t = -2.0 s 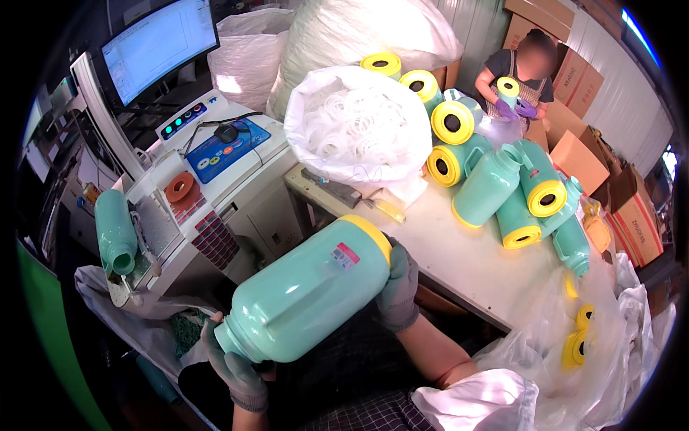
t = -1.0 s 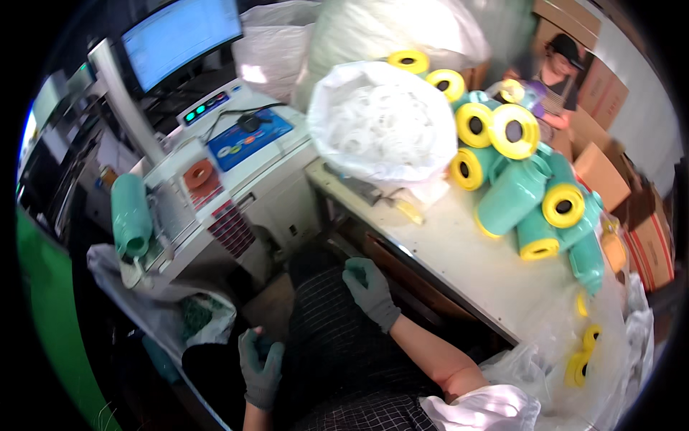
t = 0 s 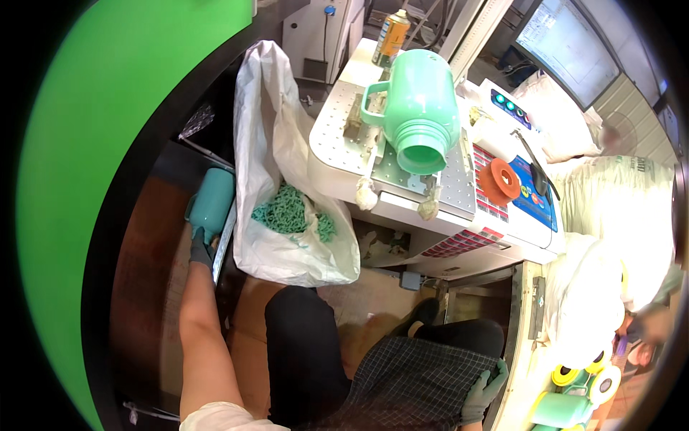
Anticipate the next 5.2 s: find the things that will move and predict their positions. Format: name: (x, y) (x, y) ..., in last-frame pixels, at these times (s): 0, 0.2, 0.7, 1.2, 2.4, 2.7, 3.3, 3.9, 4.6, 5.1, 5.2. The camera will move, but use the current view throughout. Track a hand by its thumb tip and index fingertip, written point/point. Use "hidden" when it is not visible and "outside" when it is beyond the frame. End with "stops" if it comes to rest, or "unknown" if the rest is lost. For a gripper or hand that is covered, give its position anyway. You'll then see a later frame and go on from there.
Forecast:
mint green thermos shell: (211, 204) (204, 205) (311, 353) outside outside outside outside outside outside outside outside
small green plastic scrap: hidden hidden hidden (441, 417) (529, 390) (550, 379) (439, 353) hidden hidden hidden hidden
translucent white sealing ring: hidden hidden hidden hidden hidden hidden hidden hidden (589, 305) (434, 420) (428, 422)
left hand: (204, 227)/(210, 228) (189, 226)/(192, 225) (266, 402)/(246, 406) outside/(467, 380) outside/(423, 417) outside outside/(432, 401) outside/(439, 399) outside/(433, 389) outside/(439, 423) outside
right hand: (487, 374)/(499, 360) (480, 371)/(497, 356) (348, 411)/(401, 378) (444, 427)/(449, 407) outside/(431, 430) (560, 362)/(568, 357) (426, 354)/(439, 329) (572, 348)/(570, 346) (587, 299)/(588, 296) (452, 405)/(442, 381) (451, 412)/(452, 385)

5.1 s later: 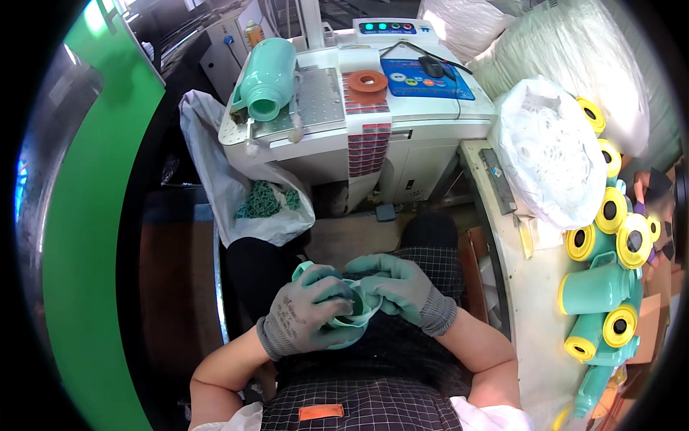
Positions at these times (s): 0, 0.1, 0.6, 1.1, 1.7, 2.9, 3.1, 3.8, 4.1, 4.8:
mint green thermos shell: (339, 309) (334, 311) (333, 306) (328, 311) (316, 329) (464, 235) (459, 241) (452, 238) (450, 241) (443, 245)
translucent white sealing ring: (357, 304) (348, 305) (350, 307) (343, 311) (333, 314) hidden hidden hidden hidden hidden
small red and white sticker: hidden hidden hidden hidden hidden hidden hidden hidden (405, 196) (420, 216)
left hand: (351, 332)/(352, 302) (347, 333)/(341, 313) (348, 337)/(342, 318) (342, 332)/(339, 315) (317, 306)/(321, 295) (356, 166)/(345, 165) (361, 163)/(347, 150) (346, 141)/(342, 134) (388, 194)/(390, 192) (410, 216)/(403, 221)
right hand: (365, 282)/(356, 263) (363, 288)/(359, 262) (356, 314)/(360, 291) (345, 350)/(350, 325) (324, 344)/(334, 326) (488, 298)/(512, 269) (464, 302)/(506, 276) (450, 305)/(494, 272) (443, 308)/(489, 278) (428, 310)/(474, 286)

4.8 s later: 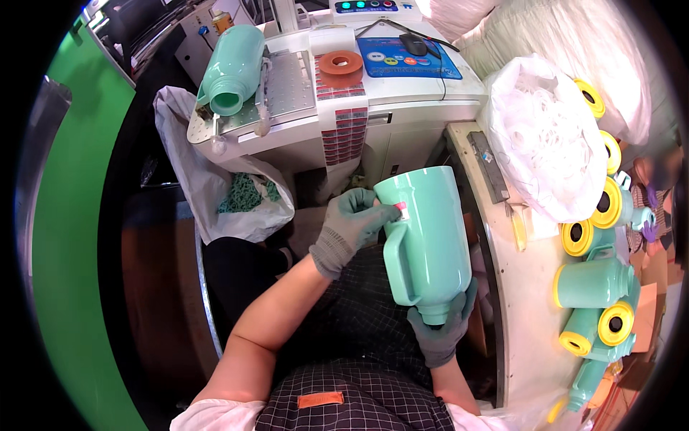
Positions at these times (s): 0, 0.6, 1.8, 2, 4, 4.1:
mint green thermos shell: (234, 69) (231, 71) (303, 306) (312, 301) (326, 262) (331, 261)
mint green thermos shell: (425, 242) (431, 184) (234, 68) stops
small red and white sticker: (399, 211) (419, 133) hidden hidden hidden hidden
left hand: (388, 212)/(380, 217) (226, 110)/(237, 84) (285, 289)/(271, 253) (270, 273)/(269, 243) (254, 226)/(267, 219) (255, 229)/(271, 223)
right hand: (411, 309)/(459, 288) (445, 264)/(495, 226) (236, 151)/(219, 106) (388, 235)/(406, 201) (525, 302)/(525, 287) (518, 294)/(520, 277)

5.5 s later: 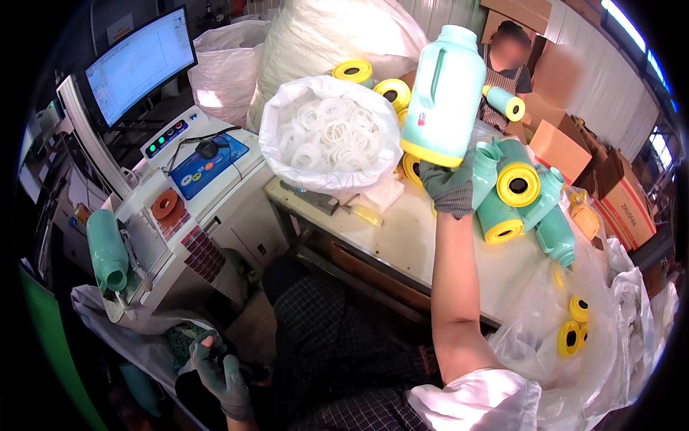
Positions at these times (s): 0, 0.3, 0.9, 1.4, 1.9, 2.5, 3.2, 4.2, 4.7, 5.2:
mint green thermos shell: (445, 97) (467, 113) (466, 116) stops
mint green thermos shell: (140, 388) (140, 388) (140, 388) (143, 406) outside (242, 376) (231, 394) (205, 416) stops
yellow round base cap: (431, 153) (462, 112) (463, 116) stops
small green plastic scrap: hidden hidden hidden hidden hidden (283, 347) hidden (173, 307) (154, 325) (151, 335)
left hand: (225, 358)/(208, 337) (248, 348)/(236, 330) (203, 408)/(196, 415) (155, 387)/(150, 387) outside (217, 396)/(207, 387) (324, 377)/(301, 347) (300, 398)/(269, 371) stops
right hand: (466, 142)/(446, 128) (472, 128)/(465, 120) (328, 272)/(329, 261) (303, 287)/(304, 275) (304, 289)/(305, 266) (275, 394)/(249, 319) (317, 373)/(306, 372) (166, 317)/(166, 306) (151, 327)/(149, 321) (146, 330)/(146, 322)

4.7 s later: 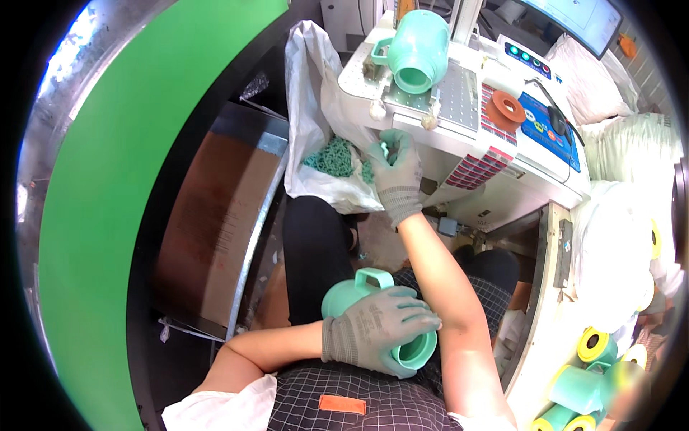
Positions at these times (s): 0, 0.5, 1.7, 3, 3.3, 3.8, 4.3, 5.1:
mint green thermos shell: (375, 318) (357, 308) (470, 344) (450, 366) (444, 359) (409, 335) (413, 340) (484, 344)
translucent white sealing ring: hidden hidden hidden (412, 297) (400, 299) (384, 278) hidden hidden
left hand: (412, 367)/(438, 328) (412, 369)/(437, 328) (409, 340)/(430, 287) (406, 325)/(422, 303) (401, 330)/(403, 317) (384, 283)/(394, 261) (380, 294)/(387, 281) (466, 309)/(478, 284)
right hand: (379, 147)/(385, 142) (385, 149)/(391, 143) (597, 263)/(598, 255) (403, 322)/(418, 302) (386, 338)/(403, 312) (361, 307)/(377, 285) (364, 324)/(381, 304) (474, 367)/(471, 346)

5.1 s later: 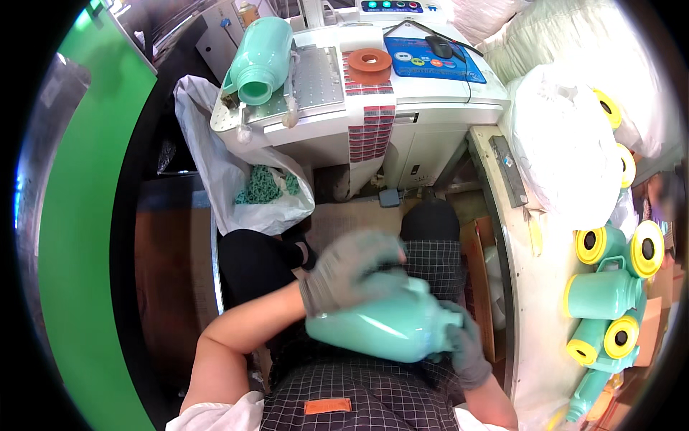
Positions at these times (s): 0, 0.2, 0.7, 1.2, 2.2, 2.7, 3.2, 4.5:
mint green thermos shell: (262, 59) (262, 59) (262, 59) (262, 59) (262, 59) (191, 134) (290, 303) (359, 297)
mint green thermos shell: (382, 321) (452, 245) (461, 230) (465, 236) (468, 228) (410, 88) (252, 60) (312, 63)
small red and white sticker: hidden hidden hidden (372, 168) (468, 185) (384, 46) hidden hidden
left hand: (395, 278)/(396, 248) (359, 156)/(346, 151) (350, 137)/(344, 124) (367, 172)/(365, 167) (281, 134)/(265, 104) (220, 178)/(158, 142) (307, 286)/(296, 247) (348, 244)/(354, 211)
right hand: (446, 330)/(444, 306) (487, 317)/(507, 275) (463, 306)/(512, 275) (451, 308)/(502, 280) (471, 296)/(518, 268) (440, 175)/(494, 125) (262, 104)/(245, 70) outside

